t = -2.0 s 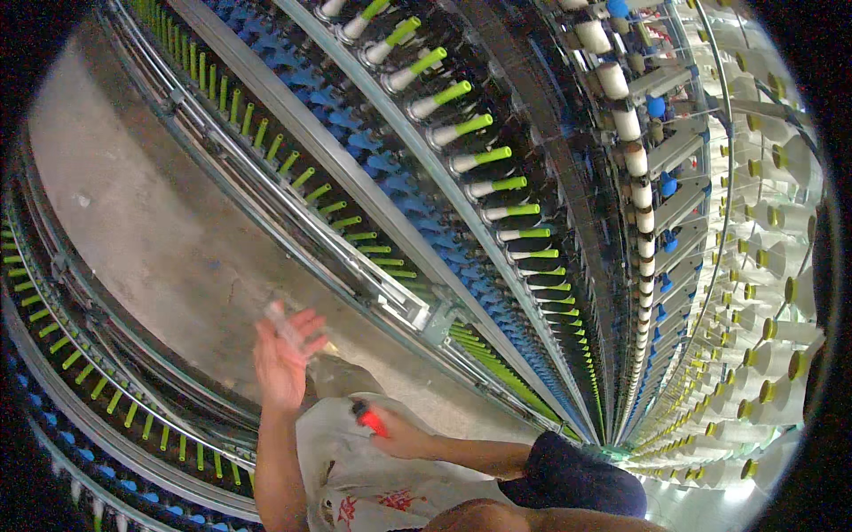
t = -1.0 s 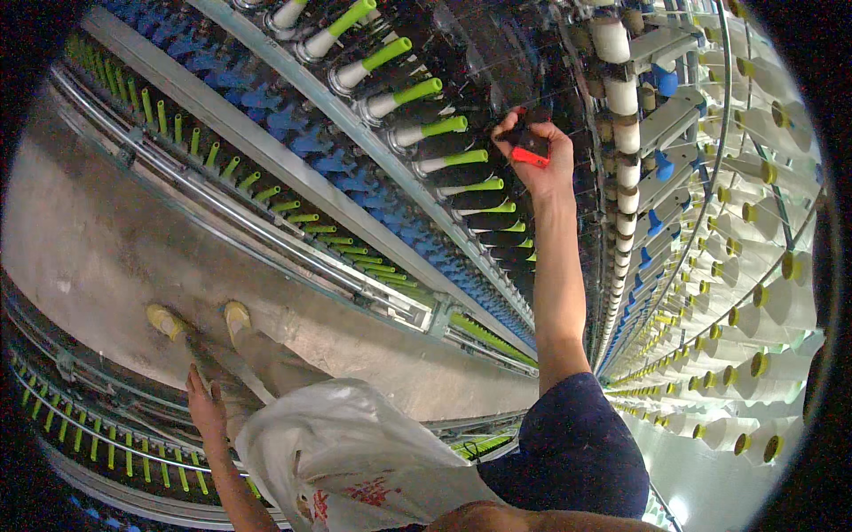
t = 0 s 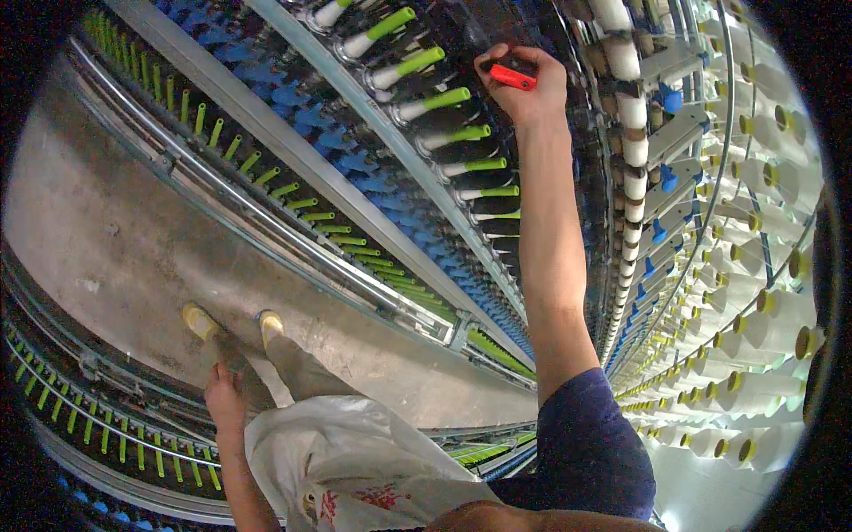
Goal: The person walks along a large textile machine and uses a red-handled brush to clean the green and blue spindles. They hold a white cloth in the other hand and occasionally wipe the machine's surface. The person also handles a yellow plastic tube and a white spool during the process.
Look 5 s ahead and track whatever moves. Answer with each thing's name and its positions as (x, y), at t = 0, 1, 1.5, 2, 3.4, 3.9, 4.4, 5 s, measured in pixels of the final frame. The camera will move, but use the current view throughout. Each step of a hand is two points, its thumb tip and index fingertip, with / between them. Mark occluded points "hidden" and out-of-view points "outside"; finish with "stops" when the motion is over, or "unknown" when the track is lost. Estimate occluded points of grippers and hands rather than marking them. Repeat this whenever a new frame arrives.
red and black lint-picking tool with thin rod: (511, 73) (490, 86) (301, 382) (241, 345) hidden hidden hidden hidden
left hand: (238, 375)/(221, 358) (180, 359)/(167, 337) (176, 192)/(211, 177) (70, 314)/(78, 340) unknown
right hand: (519, 51)/(503, 41) (494, 60)/(485, 59) (304, 395)/(295, 350) (246, 377)/(229, 332) unknown

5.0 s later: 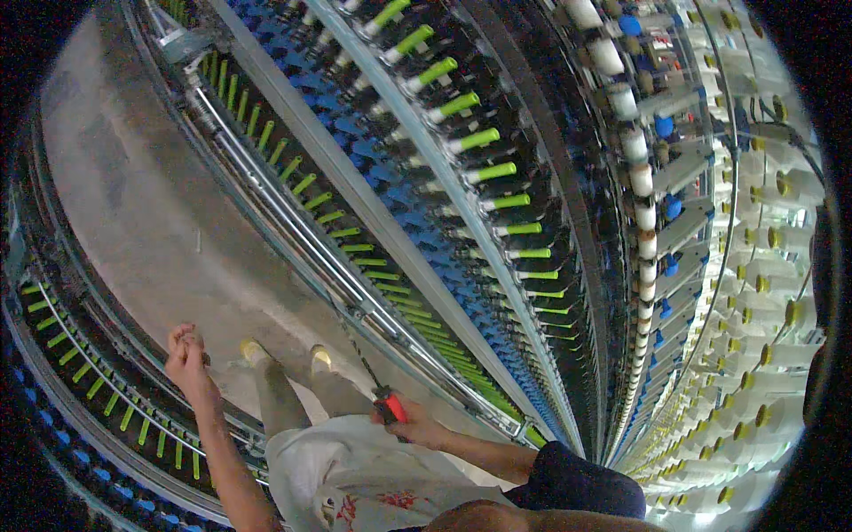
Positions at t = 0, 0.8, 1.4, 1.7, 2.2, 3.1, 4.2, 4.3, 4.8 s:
red and black lint-picking tool with thin rod: (389, 406) (487, 30) (194, 258) (224, 12) outside (116, 5) hidden hidden hidden
wad of white cotton lint: (255, 339) (123, 263) (173, 102) (60, 143) (59, 153) hidden hidden hidden hidden
left hand: (189, 333)/(196, 342) (116, 221)/(127, 209) (154, 83)/(171, 86) (53, 120)/(59, 121) (63, 132)/(71, 132) unknown
right hand: (385, 429)/(375, 399) (489, 10)/(479, 8) (188, 278)/(195, 247) (202, 29)/(218, 17) outside unknown

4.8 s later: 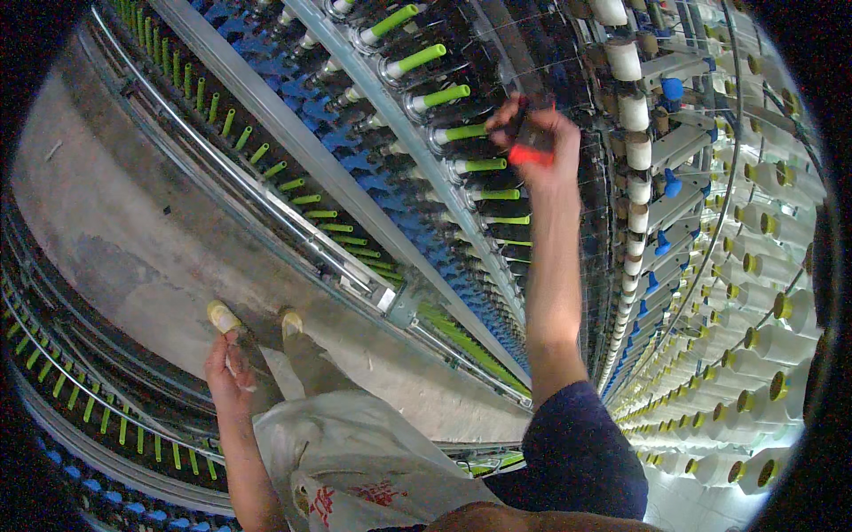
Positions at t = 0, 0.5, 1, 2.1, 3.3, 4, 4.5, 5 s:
red and black lint-picking tool with thin rod: (531, 138) (516, 134) (300, 409) (403, 21) (273, 39) (300, 17) (206, 94) hidden
wad of white cotton lint: (245, 380) (226, 371) (102, 309) (53, 235) (44, 170) (41, 169) (45, 186) (36, 194)
left hand: (215, 336)/(232, 335) (199, 318)/(217, 319) (63, 269)/(83, 272) (61, 180)/(70, 180) (48, 135)/(61, 136) (47, 129)/(61, 134) (51, 144)/(64, 145) (39, 162)/(47, 161)
right hand: (538, 120)/(515, 97) (520, 121)/(507, 114) (312, 431)/(285, 401) (401, 8)/(407, 1) (263, 24)/(292, 22) (287, 6)/(311, 4) (179, 113)/(227, 61) unknown

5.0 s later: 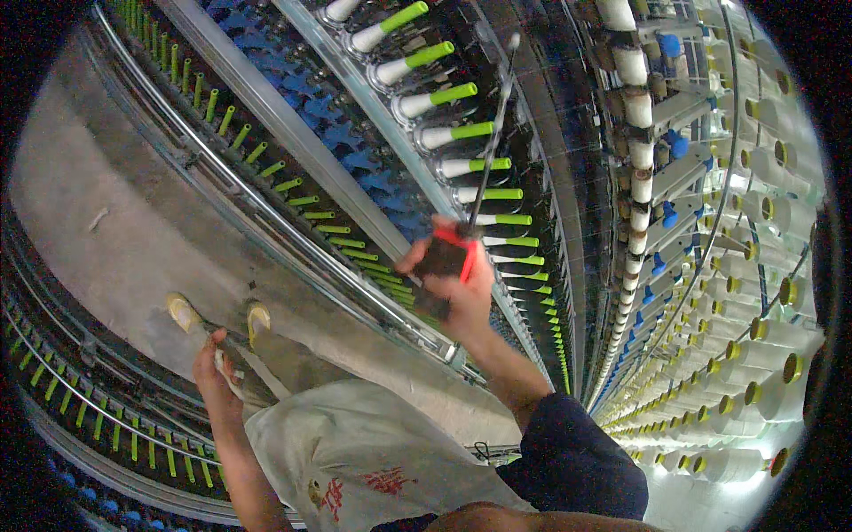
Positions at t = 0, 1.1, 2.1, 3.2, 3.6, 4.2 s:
red and black lint-picking tool with thin rod: (447, 259) (499, 27) (86, 170) hidden hidden hidden
wad of white cotton lint: (229, 371) (128, 322) hidden hidden hidden hidden
left hand: (209, 336)/(220, 333) (119, 282)/(127, 284) unknown
right hand: (434, 282)/(440, 218) (495, 2)/(489, 2) (71, 213)/(79, 167) unknown

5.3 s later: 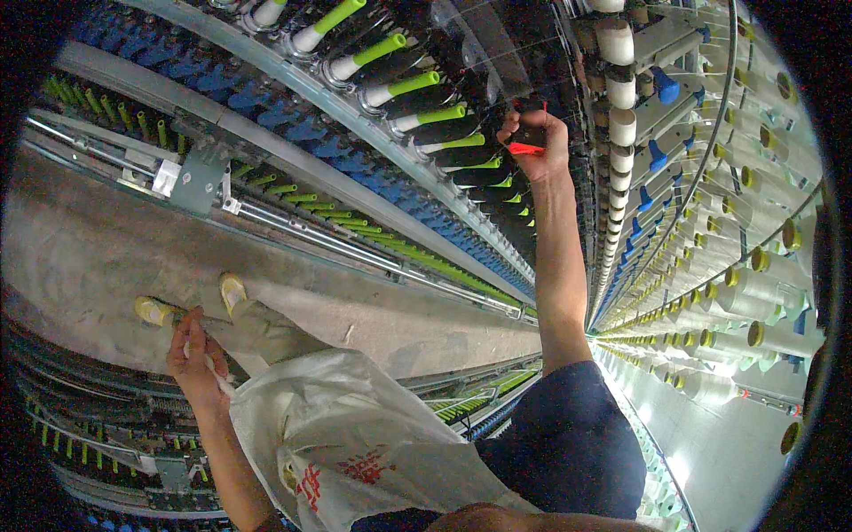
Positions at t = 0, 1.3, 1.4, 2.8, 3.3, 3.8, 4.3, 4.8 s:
red and black lint-picking tool with thin rod: (528, 132) (456, 27) (453, 43) hidden hidden hidden hidden hidden
wad of white cotton lint: (218, 376) (186, 389) (185, 390) hidden hidden hidden hidden hidden
left hand: (192, 321)/(197, 308) (148, 332)/(154, 330) (148, 333)/(154, 329) unknown
right hand: (533, 117)/(522, 111) (458, 5)/outside (456, 17)/(432, 7) unknown

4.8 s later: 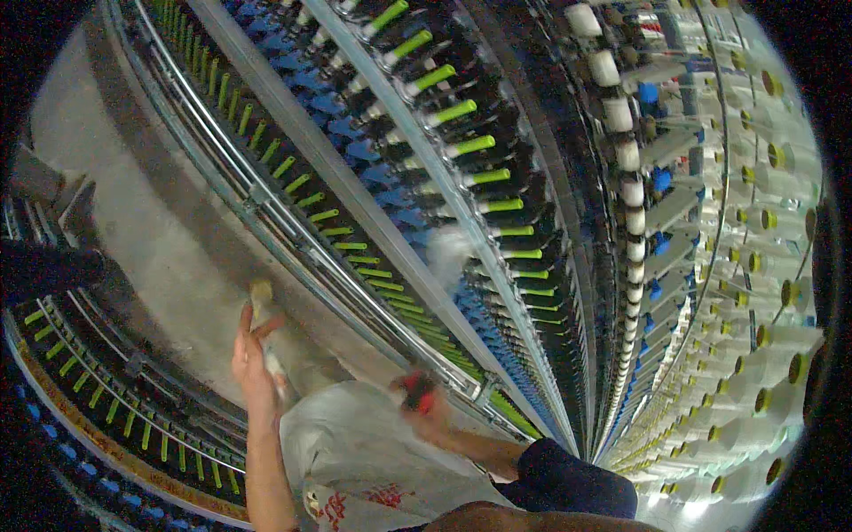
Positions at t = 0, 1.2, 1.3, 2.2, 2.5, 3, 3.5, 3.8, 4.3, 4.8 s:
red and black lint-picking tool with thin rod: (419, 394) (432, 82) (349, 162) outside outside outside outside (105, 163) outside outside
wad of white cotton lint: (274, 366) (116, 190) (109, 176) (67, 140) (71, 120) (69, 116) (81, 87) (71, 94) (56, 106) hidden
left hand: (244, 333)/(262, 327) (136, 146)/(147, 152) (153, 125)/(167, 131) (67, 114)/(68, 125) (76, 95)/(75, 106) (78, 90)/(75, 102) (92, 59)/(102, 67) unknown
right hand: (401, 403)/(405, 377) (438, 72)/(442, 63) (323, 171)/(342, 145) outside outside outside outside (88, 180)/(104, 164) outside outside

